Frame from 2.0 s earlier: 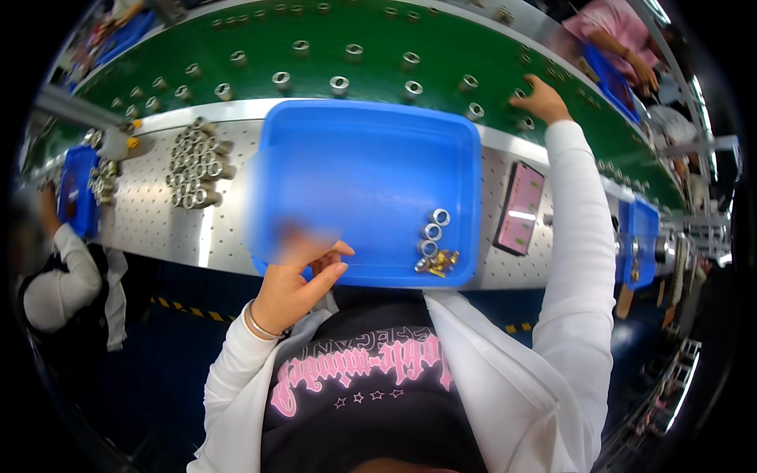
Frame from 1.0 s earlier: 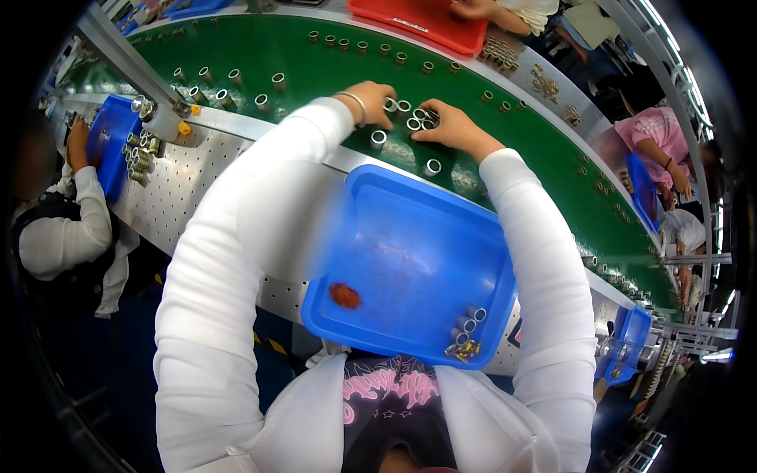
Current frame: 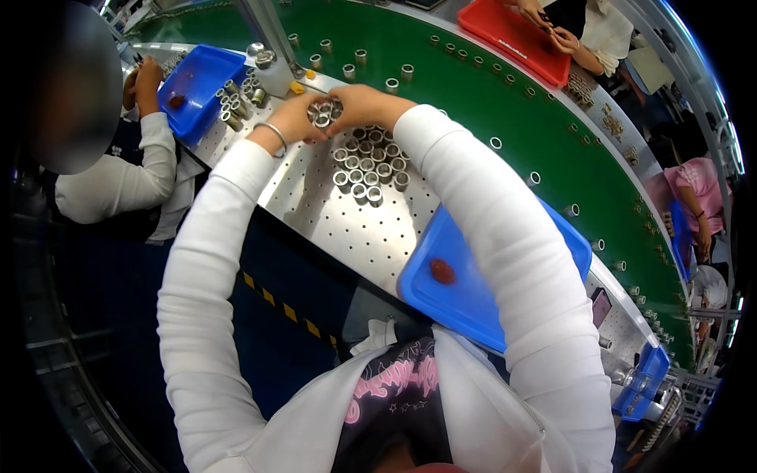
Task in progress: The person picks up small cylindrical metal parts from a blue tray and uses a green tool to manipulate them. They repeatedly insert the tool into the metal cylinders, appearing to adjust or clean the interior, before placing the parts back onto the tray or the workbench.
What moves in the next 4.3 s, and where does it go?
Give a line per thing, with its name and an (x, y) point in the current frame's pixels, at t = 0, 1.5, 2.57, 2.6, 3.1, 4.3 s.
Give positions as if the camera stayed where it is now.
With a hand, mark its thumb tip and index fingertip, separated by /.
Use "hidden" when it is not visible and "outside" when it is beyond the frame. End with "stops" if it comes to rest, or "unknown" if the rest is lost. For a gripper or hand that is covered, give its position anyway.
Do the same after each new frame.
green-handled snips: hidden (458, 121) (574, 316) (575, 320) (586, 330) (571, 346)
bunch of silver metal cylinders: (323, 112) (328, 137) (325, 132) (325, 133) (346, 133) hidden
left hand: (324, 137)/(326, 103) (301, 129)/(304, 122) (303, 123)/(303, 112) (303, 118)/(306, 109) (335, 98)/(337, 92) (422, 90)/(422, 84)
right hand: (331, 137)/(329, 103) (433, 130)/(432, 128) (557, 308)/(553, 301) (558, 309)/(554, 303) (578, 316)/(571, 313) (568, 335)/(556, 338)

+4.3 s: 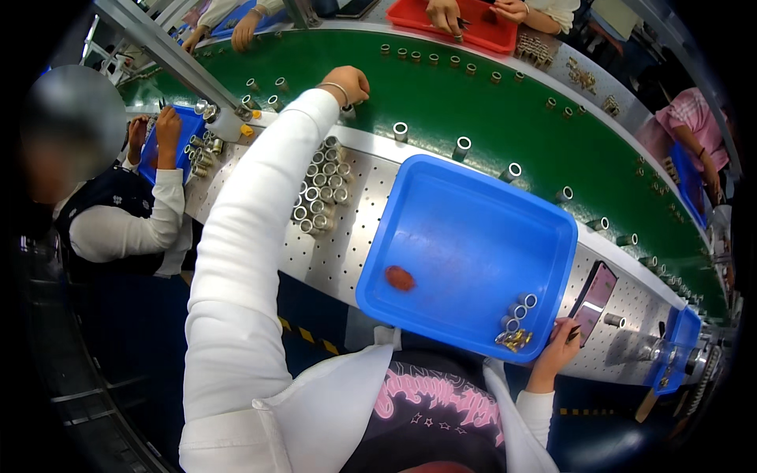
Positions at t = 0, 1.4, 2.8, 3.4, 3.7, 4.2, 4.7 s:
green-handled snips: (574, 333) (572, 330) (550, 343) (548, 338) (548, 336) (554, 342) (558, 339)
silver metal cylinder: (349, 111) hidden (284, 86) (260, 107) (272, 127) hidden hidden
left hand: (364, 98)/(363, 92) (342, 98)/(352, 92) (283, 83)/(289, 76) (255, 108)/(262, 99) (267, 120)/(270, 117) (308, 129)/(317, 122) (338, 148)/(341, 144)
right hand: (569, 322)/(556, 327) (571, 317)/(558, 323) (547, 328)/(546, 333) (545, 326)/(546, 328) (544, 325)/(545, 327) (554, 326)/(547, 334) (559, 325)/(551, 334)

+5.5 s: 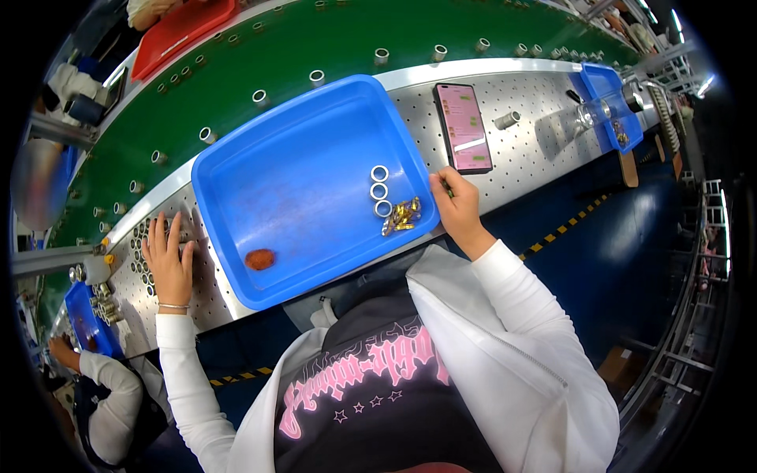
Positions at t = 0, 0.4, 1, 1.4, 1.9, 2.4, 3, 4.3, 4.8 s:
green-handled snips: (447, 187) (442, 188) (451, 185) (440, 181) (434, 197) (446, 189) (462, 190) (442, 196) (435, 198)
silver metal cylinder with yellow band: hidden hidden hidden hidden hidden hidden hidden (183, 252) (201, 268)
left hand: (189, 243)/(178, 215) (169, 233)/(155, 211) unknown
right hand: (430, 180)/(436, 185) (425, 182)/(432, 185) (430, 176)/(442, 183) (425, 175)/(435, 182) (413, 197)/(428, 195) (424, 185)/(443, 192) (444, 184)/(459, 197) (424, 190)/(438, 197) (417, 193)/(432, 199)

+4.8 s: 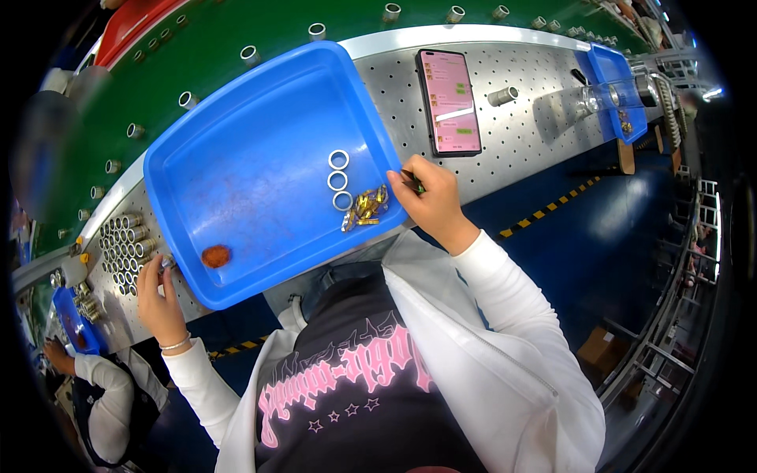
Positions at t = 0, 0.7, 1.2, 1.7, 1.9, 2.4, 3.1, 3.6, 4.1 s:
green-handled snips: (413, 182) (443, 184) (339, 230) (343, 204) (333, 212) (315, 246) (314, 225) (308, 213) (306, 227)
silver metal cylinder with yellow band: (167, 263) (170, 267) (292, 249) (298, 227) (293, 234) (279, 248) (262, 242) (241, 239) (245, 241)
left hand: (164, 271)/(158, 256) (177, 275)/(160, 258) (305, 253)/(284, 216) (293, 249)/(290, 216) (295, 253)/(284, 214) (292, 258)/(267, 218) (270, 265)/(254, 227) (237, 257)/(230, 217) (246, 260)/(238, 220)
right hand: (391, 177)/(409, 183) (416, 175)/(420, 175) (319, 236)/(313, 228) (314, 218)/(316, 211) (308, 230)/(309, 221) (297, 250)/(287, 243) (286, 242)/(285, 241) (276, 230)/(277, 231) (278, 246)/(278, 248)

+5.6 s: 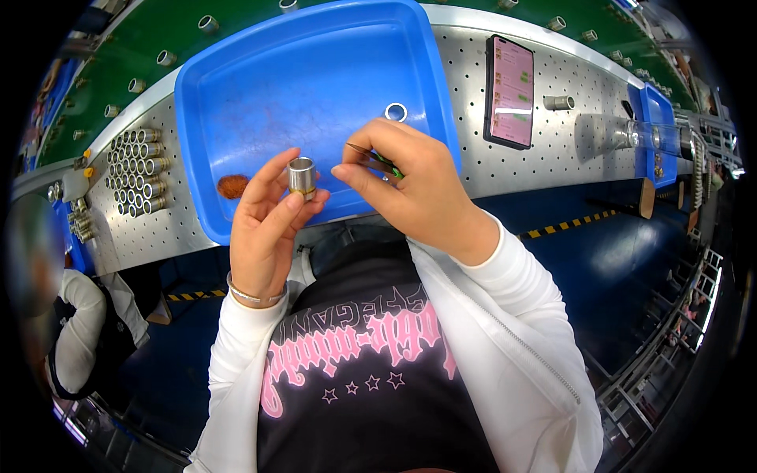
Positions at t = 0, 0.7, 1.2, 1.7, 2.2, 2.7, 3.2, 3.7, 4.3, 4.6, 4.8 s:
green-handled snips: (381, 162) (402, 155) (395, 166) (353, 168) (449, 137) (499, 120) (410, 147) (384, 153) (363, 156) (350, 160) (328, 170)
silver metal cylinder with yellow band: (302, 177) (316, 167) (326, 169) (299, 157) (300, 167) (323, 165) (307, 166) (297, 158) (289, 158) (278, 156) (260, 169)
left hand: (298, 194)/(294, 151) (308, 180)/(311, 142) (324, 191)/(318, 144) (296, 175)/(291, 136) (296, 188)/(295, 144) (318, 184)/(317, 142) (305, 182)/(305, 141) (295, 176)/(296, 136) (287, 178)/(286, 138) (276, 176)/(277, 139) (255, 189)/(252, 151)
right hand: (343, 173)/(355, 165) (350, 168)/(362, 157) (343, 177)/(348, 165) (343, 175)/(344, 153) (451, 109)/(428, 94) (508, 101)/(483, 88) (413, 124)/(394, 119) (378, 138)/(371, 127) (353, 166)/(348, 147) (342, 174)/(339, 151) (319, 185)/(316, 160)

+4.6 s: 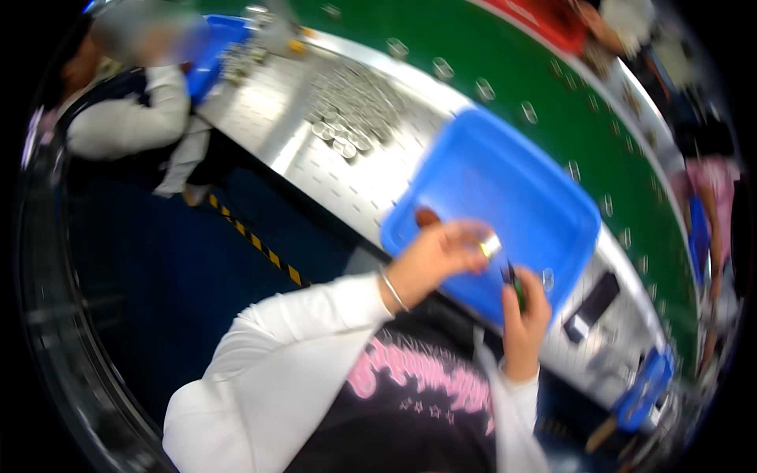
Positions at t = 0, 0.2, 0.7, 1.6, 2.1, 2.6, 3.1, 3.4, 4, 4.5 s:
green-handled snips: (516, 286) (510, 284) (499, 286) (511, 287) (504, 285) (517, 300) (545, 304) (547, 304) (564, 301) (610, 324)
silver metal cylinder with yellow band: (488, 246) (479, 245) (481, 253) (481, 258) (486, 260) (481, 264) (481, 263) (482, 258) (484, 261) (488, 290)
left hand: (482, 258)/(492, 233) (471, 255)/(478, 225) (475, 265)/(482, 231) (475, 268)/(482, 238) (479, 271)/(487, 241) (480, 275)/(485, 244) (478, 271)/(485, 241) (480, 265)/(486, 238) (480, 274)/(492, 244) (480, 298)/(503, 277)
right hand: (506, 290)/(513, 275) (498, 287)/(507, 272) (490, 289)/(497, 276) (504, 287)/(505, 274) (481, 282)/(495, 273) (494, 288)/(502, 285) (513, 286)/(521, 289) (519, 285)/(527, 289) (541, 282)/(544, 286) (591, 294)/(598, 295)

